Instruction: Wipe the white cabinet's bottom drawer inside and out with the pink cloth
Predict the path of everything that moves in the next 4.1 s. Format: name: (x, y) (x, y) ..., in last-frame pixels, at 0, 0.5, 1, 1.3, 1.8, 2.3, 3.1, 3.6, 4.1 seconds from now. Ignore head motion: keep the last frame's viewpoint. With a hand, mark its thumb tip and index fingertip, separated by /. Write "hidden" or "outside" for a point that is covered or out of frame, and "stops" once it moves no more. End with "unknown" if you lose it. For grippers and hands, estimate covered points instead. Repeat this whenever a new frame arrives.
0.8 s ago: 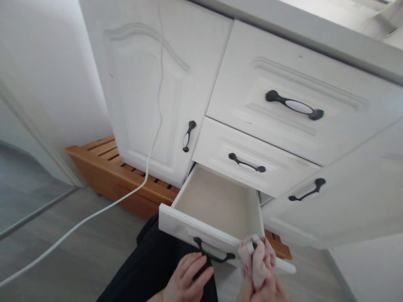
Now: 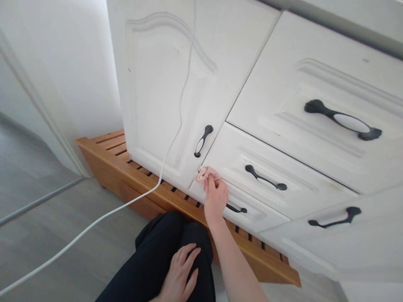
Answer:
pink cloth: (205, 175) (211, 192) (260, 225) (230, 218) (183, 190) (203, 208) (274, 233) (249, 242) outside
left hand: (193, 270)/(200, 251) (193, 265)/(198, 249) (193, 267)/(199, 250) (194, 268)/(200, 251) (192, 266)/(198, 249) (191, 265)/(198, 250) (194, 268)/(200, 252) (191, 268)/(198, 253) outside/(229, 284)
right hand: (208, 184)/(209, 177) (211, 195)/(209, 191) (269, 232)/(260, 222) (244, 222)/(235, 210) (187, 192)/(183, 187) (207, 209)/(204, 207) (281, 239)/(275, 228) (256, 254)/(251, 241) outside/(248, 299)

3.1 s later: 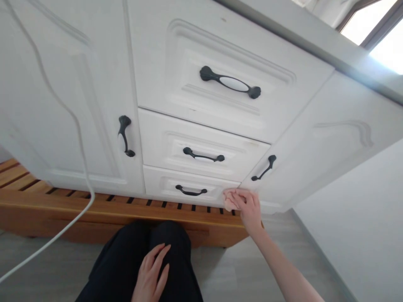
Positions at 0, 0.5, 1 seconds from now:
pink cloth: (231, 200) (217, 216) (217, 280)
left hand: (165, 266)/(168, 248) (163, 267)/(167, 250) (196, 289)/(201, 260)
right hand: (237, 201)/(231, 194) (224, 223)/(219, 214) (221, 277)/(218, 263)

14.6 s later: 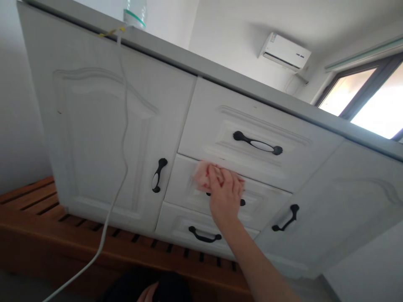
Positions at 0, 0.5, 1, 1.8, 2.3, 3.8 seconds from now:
pink cloth: (208, 177) (167, 182) (203, 196) (259, 193) (238, 232) (229, 225)
right hand: (216, 186)/(211, 168) (172, 188)/(164, 174) (213, 199)/(206, 186) (267, 197)/(263, 185) (250, 236)/(240, 221) (234, 226)/(225, 218)

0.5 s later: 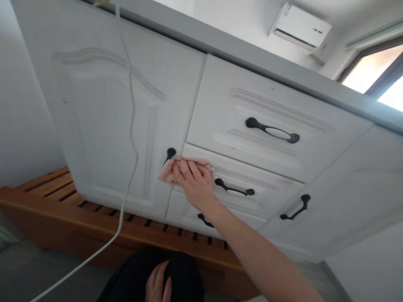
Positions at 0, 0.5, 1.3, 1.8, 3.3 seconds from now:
pink cloth: (176, 170) (213, 184) (270, 181) (246, 218) (237, 211)
left hand: (166, 277)/(168, 263) (167, 278)/(168, 264) (168, 278)/(169, 263) (170, 278)/(170, 264) (176, 279)/(180, 259)
right hand: (182, 176)/(173, 163) (223, 187)/(215, 175) (278, 186)/(275, 173) (259, 222)/(249, 208) (242, 213)/(234, 205)

